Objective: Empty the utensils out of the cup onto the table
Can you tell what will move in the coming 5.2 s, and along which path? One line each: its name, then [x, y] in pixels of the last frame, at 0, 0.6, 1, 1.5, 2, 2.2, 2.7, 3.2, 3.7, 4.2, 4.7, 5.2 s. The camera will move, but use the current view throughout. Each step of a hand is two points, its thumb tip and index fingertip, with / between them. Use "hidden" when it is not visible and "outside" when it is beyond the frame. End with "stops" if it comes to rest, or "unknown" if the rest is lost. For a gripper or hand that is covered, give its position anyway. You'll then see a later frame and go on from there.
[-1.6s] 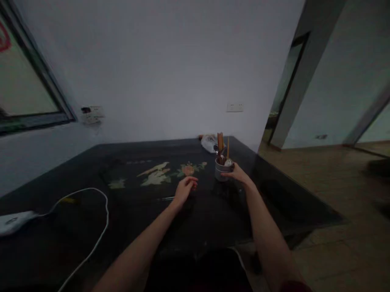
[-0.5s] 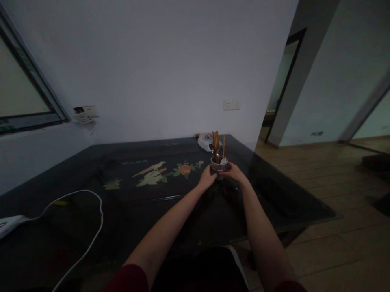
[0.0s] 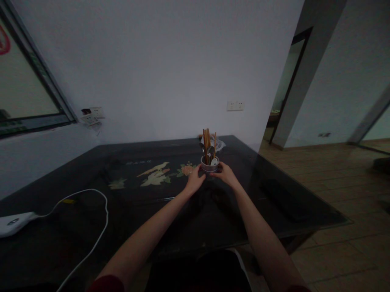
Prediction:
gray utensil cup: [210, 168] [191, 179] [189, 184] [190, 185] stops
white ceramic spoon: [214, 162] [195, 172] [194, 175] [195, 177] [194, 177] [194, 177] [192, 181] [191, 179] [189, 170] [212, 171] [187, 194] [184, 199]
metal spoon: [210, 154] [191, 162] [189, 166] stops
bunch of wooden chopsticks: [207, 144] [187, 153] [185, 158] stops
left hand: [204, 175]/[204, 164] [181, 180]/[183, 176] [178, 180]/[182, 180] [177, 178]/[181, 183] [177, 179]/[179, 183] [178, 180]/[181, 183] [180, 181]/[183, 181] [180, 182]/[184, 180] [180, 183]/[184, 179] [176, 180]/[178, 177] [179, 188]/[183, 187] [183, 189]/[181, 195]
right hand: [209, 174]/[213, 165] [192, 187]/[196, 177] [192, 191]/[195, 180] [193, 193]/[194, 179] [204, 176]/[202, 174] [205, 168]/[204, 170] [192, 170]/[194, 170] [195, 169]/[193, 170] [194, 158]/[196, 159] [215, 157]/[215, 157] [190, 175]/[189, 176] [184, 183]/[183, 184]

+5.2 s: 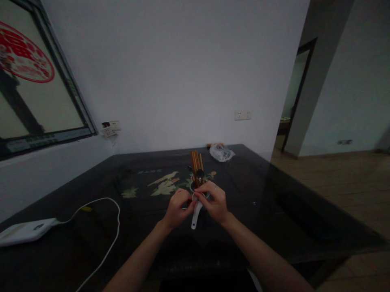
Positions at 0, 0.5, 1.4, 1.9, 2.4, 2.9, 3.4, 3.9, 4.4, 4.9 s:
white ceramic spoon: [197, 211] [162, 182] hidden hidden [140, 196] stops
metal spoon: hidden [192, 171] [192, 171] [192, 171] [192, 171] [192, 175] [192, 173] [156, 170] [155, 199] [154, 200]
metal spoon: [200, 177] [200, 177] [200, 177] [200, 177] [200, 177] [199, 178] [199, 178] [196, 165] [155, 192] [163, 200]
left hand: [195, 200]/[193, 206] [162, 179]/[161, 186] [147, 186]/[148, 189] [151, 189]/[149, 192] [184, 177]/[184, 179] [193, 178]/[193, 180] [194, 177]/[192, 179] [158, 167]/[157, 169] [159, 187]/[159, 187] [158, 190]/[158, 191]
right hand: [196, 193]/[195, 194] [211, 174]/[208, 177] [211, 171]/[208, 175] [211, 170]/[208, 174] [206, 178]/[207, 178] [205, 178]/[205, 179] [204, 177]/[205, 178] [205, 160]/[205, 163] [161, 186]/[162, 186] [170, 189]/[170, 190]

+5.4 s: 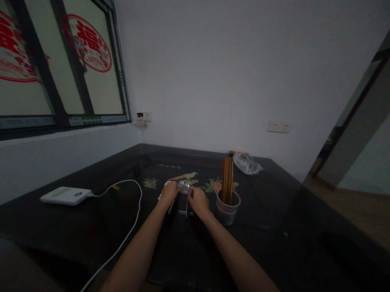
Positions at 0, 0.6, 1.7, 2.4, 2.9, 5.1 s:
metal spoon: [187, 199] [183, 190] [182, 195] stops
bunch of wooden chopsticks: [227, 182] [227, 182] [227, 182] [233, 181] [237, 173] [184, 202]
left hand: [179, 189]/[177, 189] [178, 188]/[177, 189] [223, 177]/[222, 173] [229, 180]/[228, 180] [234, 167]/[232, 167] [175, 183]/[173, 182]
right hand: [191, 193]/[190, 194] [177, 205]/[177, 203] [235, 182]/[234, 178] [228, 184]/[228, 185] [232, 171]/[231, 175] [181, 187]/[183, 188]

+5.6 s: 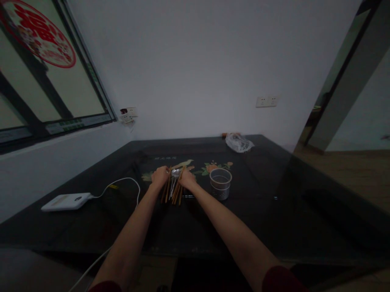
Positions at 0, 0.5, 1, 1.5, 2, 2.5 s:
gray utensil cup: [221, 185] [221, 185] [221, 185] [218, 184] [194, 174] [185, 172]
left hand: [171, 172]/[169, 171] [175, 168]/[175, 168] [205, 179]/[207, 178] [210, 188]/[213, 182] [186, 176]/[190, 173] [177, 174]/[181, 170]
right hand: [178, 180]/[179, 177] [175, 185]/[175, 183] [234, 187]/[230, 191] [228, 196]/[227, 187] [201, 183]/[202, 177] [192, 181]/[195, 175]

